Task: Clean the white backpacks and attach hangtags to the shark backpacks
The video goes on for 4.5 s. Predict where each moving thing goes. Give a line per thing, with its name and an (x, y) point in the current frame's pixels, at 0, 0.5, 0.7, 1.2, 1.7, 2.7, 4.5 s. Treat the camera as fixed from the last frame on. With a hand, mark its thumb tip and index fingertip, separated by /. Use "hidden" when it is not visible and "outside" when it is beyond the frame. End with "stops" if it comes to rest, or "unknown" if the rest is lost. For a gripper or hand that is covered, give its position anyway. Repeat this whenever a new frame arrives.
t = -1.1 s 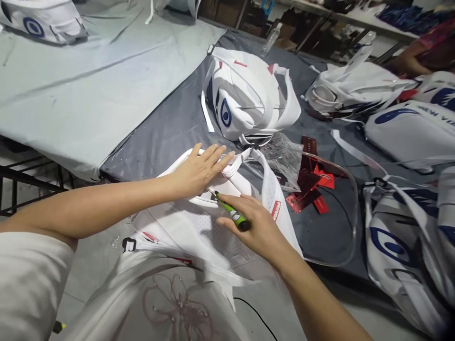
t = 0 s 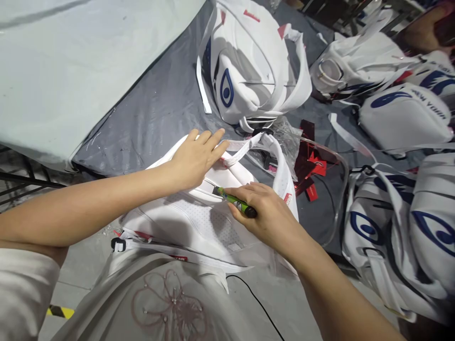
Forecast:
white shark backpack: (210, 204) (209, 206) (208, 204) (211, 208) (218, 218) (225, 216) (212, 205)
green pen-shaped tool: (236, 202) (236, 197) (237, 197) (230, 196) (213, 193) (214, 192) (290, 176)
left hand: (203, 168)/(227, 142) (220, 175)/(257, 146) (221, 172)/(254, 143) (209, 174)/(242, 136) (183, 170)/(218, 131) (176, 167)/(200, 122) (181, 160)/(192, 127)
right hand: (228, 202)/(220, 194) (229, 196)/(222, 191) (230, 197)/(223, 190) (220, 195)/(213, 187) (207, 192)/(202, 180) (209, 190)/(202, 180) (260, 172)/(266, 170)

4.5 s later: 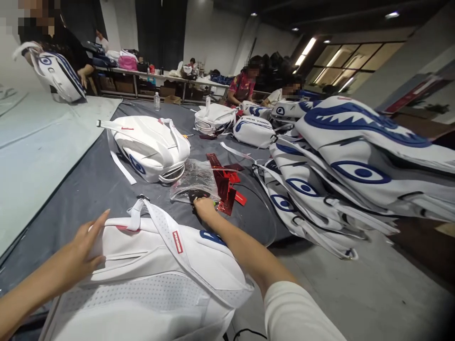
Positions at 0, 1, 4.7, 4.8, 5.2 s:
white shark backpack: (149, 275) (288, 113) stops
white shark backpack: (151, 147) (151, 147) (137, 227) (129, 260) (114, 259)
green pen-shaped tool: (212, 202) (165, 285) (219, 199) (178, 222) (172, 231)
left hand: (102, 247)/(106, 213) (112, 291)/(110, 283) (119, 328)/(124, 277) (137, 336)/(134, 275) (137, 316)/(136, 280)
right hand: (192, 210)/(197, 205) (156, 267)/(146, 275) (219, 197)/(205, 182) (174, 215)/(155, 205) (166, 233)/(170, 223)

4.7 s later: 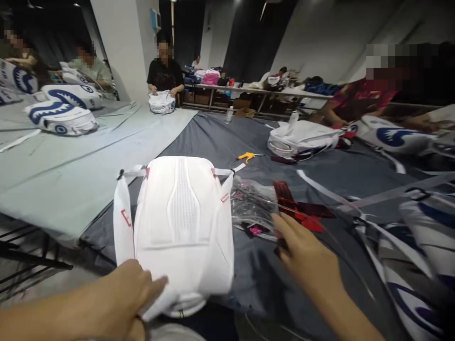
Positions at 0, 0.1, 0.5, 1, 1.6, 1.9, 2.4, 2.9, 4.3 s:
white shark backpack: (183, 227) (171, 254) (158, 245) (158, 255) (158, 255) (150, 252) (149, 248) (147, 243) (152, 242)
green pen-shaped tool: (282, 242) (224, 244) (213, 248) (209, 278) (199, 230) (197, 228) (195, 221) (190, 229) (195, 179)
left hand: (149, 302)/(163, 264) (160, 321)/(171, 268) (161, 304)/(169, 272) (199, 231)/(190, 223) (182, 220)/(180, 219) (181, 224)/(180, 221) (180, 224)/(178, 223) (178, 222)/(179, 223) (169, 214)/(169, 207)
right hand: (283, 239)/(267, 214) (222, 235)/(206, 217) (207, 246)/(213, 238) (213, 279)/(210, 257) (199, 229)/(194, 228) (194, 227)/(194, 230) (192, 227)/(186, 226) (189, 225)/(190, 226) (173, 179)/(174, 181)

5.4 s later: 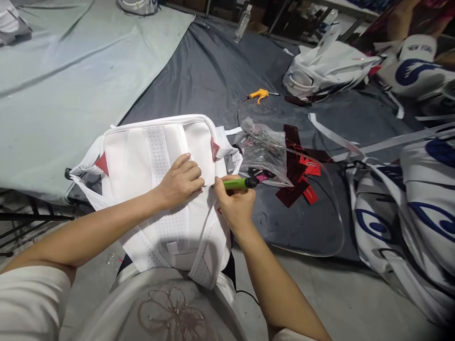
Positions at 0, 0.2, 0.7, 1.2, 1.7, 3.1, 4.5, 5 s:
white shark backpack: (167, 189) (164, 191) (162, 192) (162, 192) (165, 206) (183, 232) (179, 225) (180, 231)
green pen-shaped tool: (237, 183) (238, 182) (233, 179) (236, 177) (242, 217) (219, 214) (207, 210) (205, 212)
left hand: (204, 184)/(198, 185) (203, 185)/(197, 185) (202, 186)/(196, 186) (201, 186)/(196, 185) (190, 175)/(185, 169) (190, 191)/(206, 156) (184, 183)/(200, 155) (173, 188)/(194, 151)
right hand: (215, 179)/(217, 185) (215, 177)/(216, 183) (213, 174)/(215, 181) (212, 173)/(214, 182) (222, 210)/(220, 201) (207, 218)/(206, 208) (195, 210)/(188, 202) (196, 213)/(190, 205)

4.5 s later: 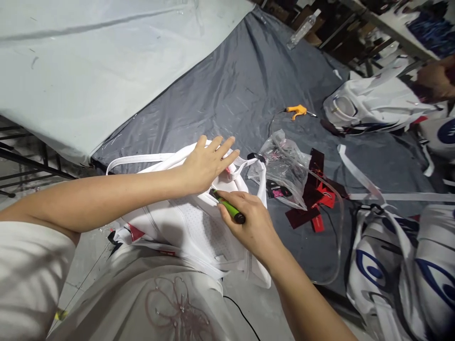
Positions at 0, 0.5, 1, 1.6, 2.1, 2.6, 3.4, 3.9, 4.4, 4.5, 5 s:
white shark backpack: (196, 213) (197, 219) (203, 221) (206, 224) (211, 218) (211, 219) (191, 211) (191, 207) (192, 204) (196, 206) (198, 212)
green pen-shaped tool: (227, 207) (226, 209) (211, 196) (207, 199) (198, 188) (201, 191) (209, 194) (281, 195) (274, 178) stops
left hand: (212, 174)/(238, 151) (199, 176)/(233, 145) (187, 171)/(222, 137) (180, 167)/(194, 124) (178, 166)/(193, 129) (176, 169)/(191, 130) (180, 166)/(189, 127) unknown
right hand: (219, 204)/(212, 194) (219, 207)/(214, 198) (203, 194)/(199, 182) (201, 197)/(194, 184) (190, 185)/(185, 174) (193, 190)/(188, 178) (200, 192)/(195, 181) (275, 196)/(280, 187) (277, 191)/(285, 184) (274, 189)/(282, 183) (278, 192)/(272, 191)

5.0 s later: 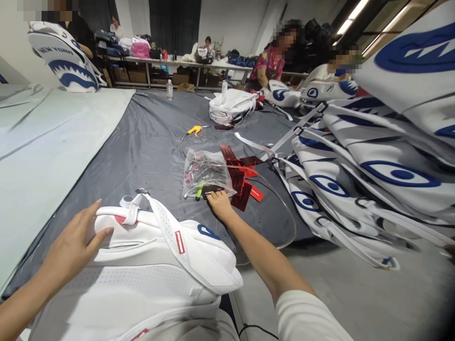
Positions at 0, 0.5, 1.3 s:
white shark backpack: (139, 270) (132, 278) (120, 304)
small black and pink tag: (211, 190) (209, 189) (164, 217)
left hand: (108, 225)/(101, 203) (104, 229)/(99, 204) (124, 246)/(132, 244)
right hand: (211, 197)/(209, 199) (210, 196)/(209, 196) (179, 224)/(170, 223)

